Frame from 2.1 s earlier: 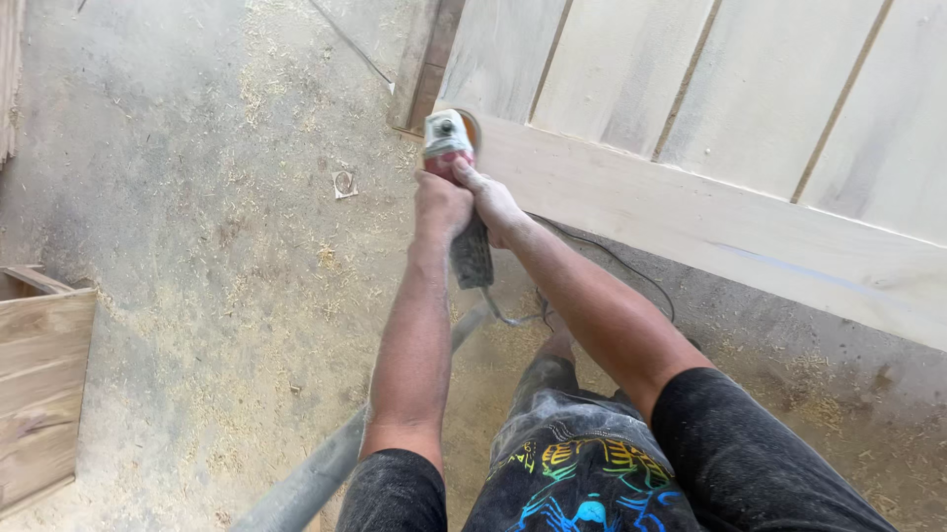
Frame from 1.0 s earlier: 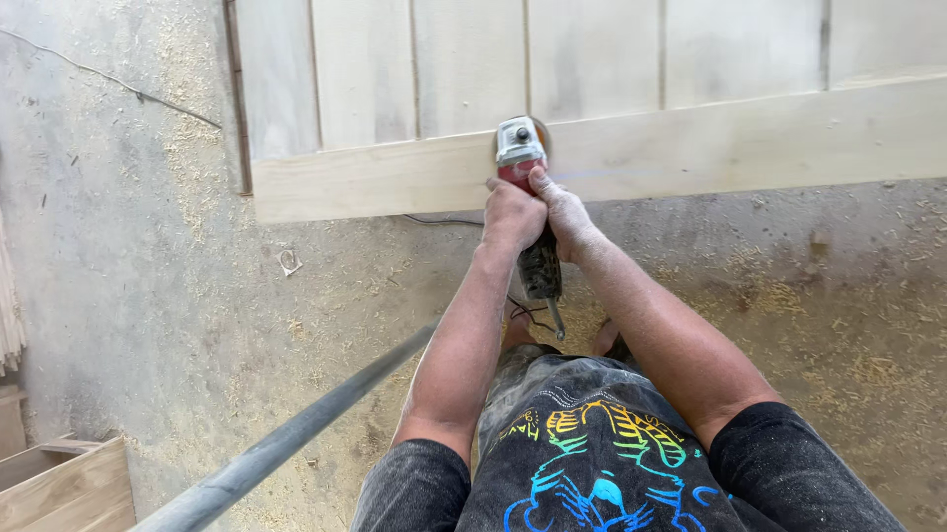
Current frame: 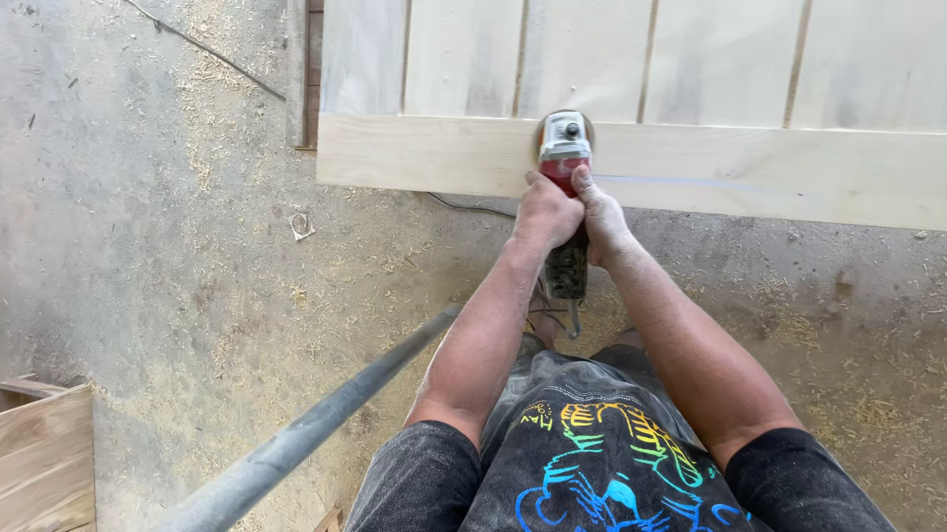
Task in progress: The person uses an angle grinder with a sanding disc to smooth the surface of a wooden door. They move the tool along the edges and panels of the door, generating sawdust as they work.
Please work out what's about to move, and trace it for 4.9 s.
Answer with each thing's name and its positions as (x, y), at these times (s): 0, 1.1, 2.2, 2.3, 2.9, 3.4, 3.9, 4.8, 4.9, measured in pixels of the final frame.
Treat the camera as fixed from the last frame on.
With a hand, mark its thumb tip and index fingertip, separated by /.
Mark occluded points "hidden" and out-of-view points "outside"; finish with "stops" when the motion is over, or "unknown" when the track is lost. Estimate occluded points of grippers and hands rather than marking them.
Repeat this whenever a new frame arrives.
red and black angle grinder: (565, 201) (594, 234) (629, 257) (589, 248) (412, 226) (341, 220) (517, 246) (847, 253) (811, 237)
left hand: (585, 191)/(539, 181) (617, 227)/(570, 215) (657, 256)/(604, 236) (615, 251)/(563, 232) (424, 215)/(389, 210) (351, 203)/(350, 193) (537, 239)/(491, 229) (900, 251)/(823, 224) (864, 233)/(788, 211)
right hand: (584, 165)/(560, 183) (615, 207)/(586, 221) (655, 237)/(620, 237) (614, 230)/(583, 235) (419, 204)/(413, 220) (332, 191)/(339, 218) (528, 225)/(511, 237) (917, 232)/(837, 221) (876, 211)/(800, 207)

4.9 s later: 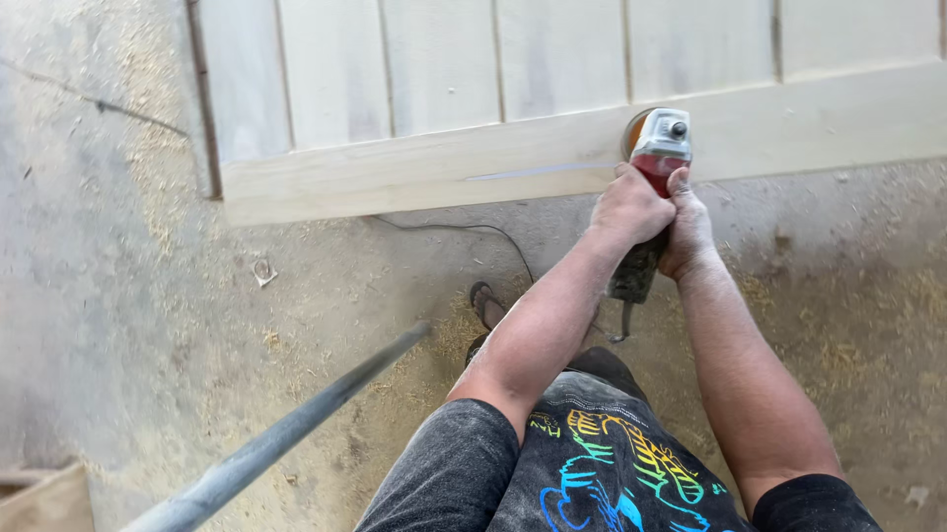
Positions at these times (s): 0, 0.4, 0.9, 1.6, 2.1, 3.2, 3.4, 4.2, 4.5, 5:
red and black angle grinder: (648, 201) (463, 199) (291, 206) (412, 190) (717, 174) (836, 200) (720, 212) (909, 231) outside outside
left hand: (682, 189)/(627, 181) (475, 189)/(437, 187) (294, 202)/(277, 201) (421, 174)/(406, 183) (742, 162)/(723, 155) (878, 187)/(801, 178) (732, 210)/(715, 194) outside/(928, 212) outside outside/(936, 206)
right hand: (687, 167)/(638, 175) (470, 164)/(455, 183) (268, 170)/(278, 197) (405, 154)/(402, 183) (743, 127)/(695, 156) (893, 164)/(809, 182) (753, 179)/(702, 203) (941, 197)/(870, 218) outside outside/(934, 208)

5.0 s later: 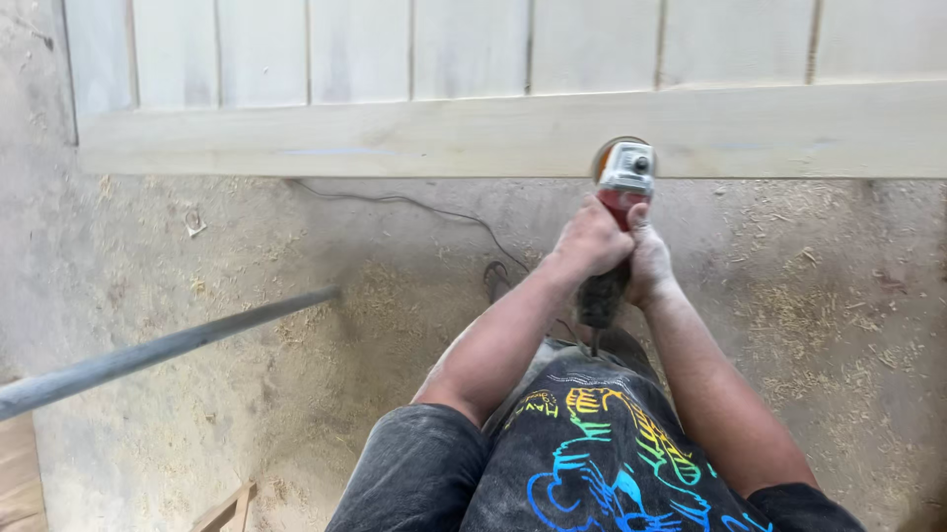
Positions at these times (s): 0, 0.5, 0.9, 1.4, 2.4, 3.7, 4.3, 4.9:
red and black angle grinder: (614, 229) (405, 213) (319, 198) (485, 223) outside outside outside (940, 209)
left hand: (636, 231)/(595, 213) (412, 213)/(402, 206) (325, 179)/(326, 172) (499, 215)/(474, 206) outside/(934, 182) outside outside outside/(907, 187)
right hand: (645, 210)/(605, 215) (413, 188)/(408, 205) (306, 168)/(319, 196) (497, 197)/(480, 209) outside outside outside outside/(907, 192)

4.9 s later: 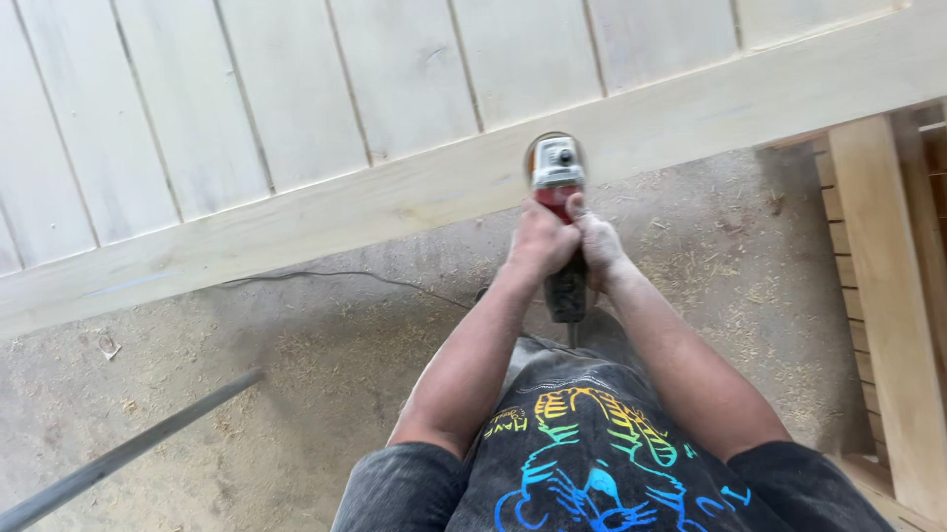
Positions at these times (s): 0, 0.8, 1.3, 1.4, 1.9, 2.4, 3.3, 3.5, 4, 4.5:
red and black angle grinder: (559, 223) (461, 277) (646, 238) (684, 230) (654, 231) (442, 273) (603, 216) (681, 190) (570, 191) (324, 253)
left hand: (581, 214)/(538, 209) (473, 260)/(470, 243) (672, 232)/(646, 232) (712, 230)/(664, 218) (683, 230)/(629, 215) (448, 273)/(441, 259) (623, 209)/(585, 203) (722, 176)/(654, 166) (595, 183)/(546, 178) (329, 248)/(305, 247)
right hand: (578, 193)/(548, 210) (457, 251)/(455, 269) (673, 209)/(632, 223) (720, 202)/(670, 213) (689, 205)/(640, 209) (440, 245)/(434, 260) (625, 182)/(591, 197) (725, 151)/(673, 162) (591, 151)/(558, 166) (298, 224)/(308, 244)

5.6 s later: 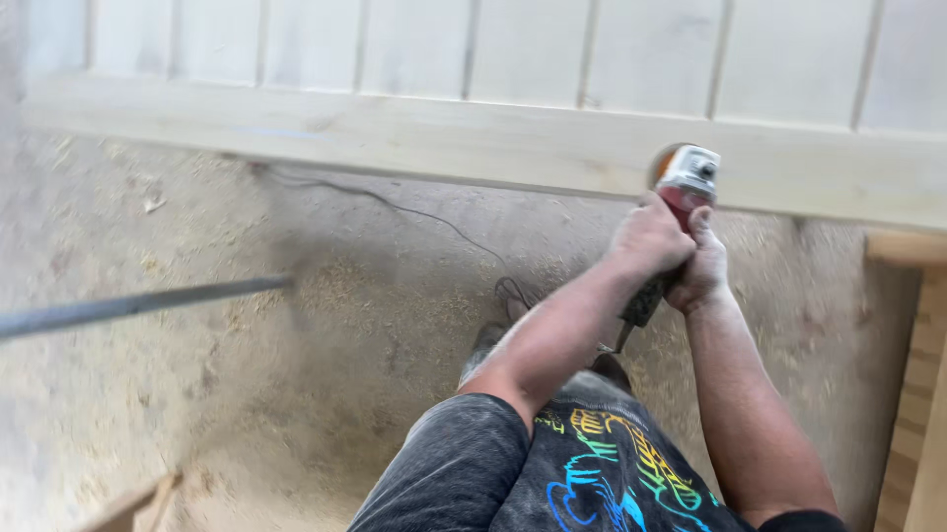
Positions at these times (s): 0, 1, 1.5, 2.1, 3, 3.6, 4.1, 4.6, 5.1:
red and black angle grinder: (669, 231) (156, 131) (200, 145) (155, 133) (138, 142) (5, 78) outside outside outside
left hand: (702, 233)/(647, 214) (149, 108)/(141, 122) (203, 129)/(165, 127) (160, 132)/(129, 119) (146, 140)/(120, 119) (9, 70)/outside outside outside outside
right hand: (710, 211)/(665, 203) (401, 129)/(443, 96) (400, 132)/(441, 96) (387, 127)/(436, 104) (328, 108)/(378, 95) (237, 105)/(283, 89) (182, 78)/(228, 64) (2, 22)/(36, 12) (18, 26)/(42, 38)

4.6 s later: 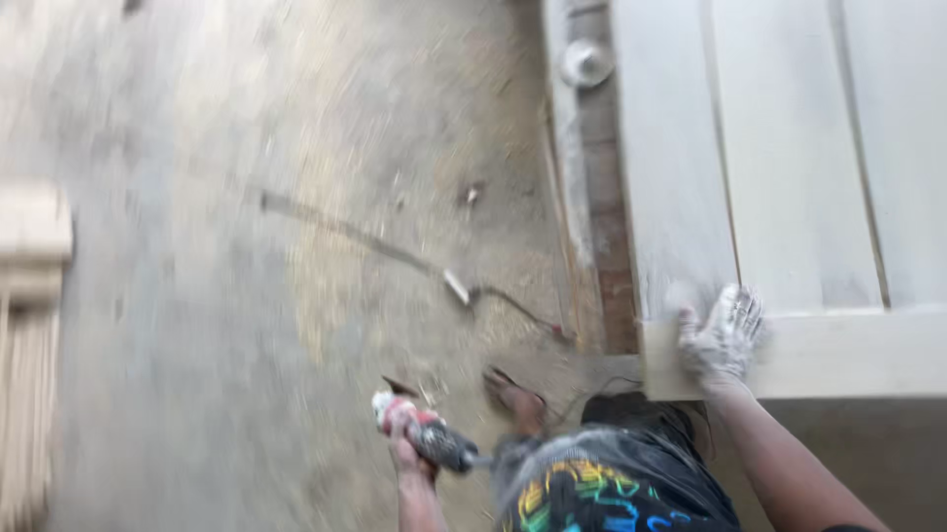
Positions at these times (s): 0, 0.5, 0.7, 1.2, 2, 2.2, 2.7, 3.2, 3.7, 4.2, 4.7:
red and black angle grinder: (420, 429) (623, 218) (653, 100) outside outside outside outside outside outside outside outside
black power cord: (869, 383) (869, 383) (869, 383) (869, 383) (423, 65) (429, 50) outside outside outside outside outside
left hand: (406, 401)/(413, 397) (647, 195)/(652, 217) (679, 73)/(677, 102) outside outside outside outside outside outside outside outside
right hand: (692, 302)/(746, 281) (693, 300)/(722, 306) (690, 291)/(718, 301) (664, 127)/(660, 126) (410, 112)/(398, 106) (400, 86)/(388, 82) (390, 22)/(396, 22) outside outside outside outside

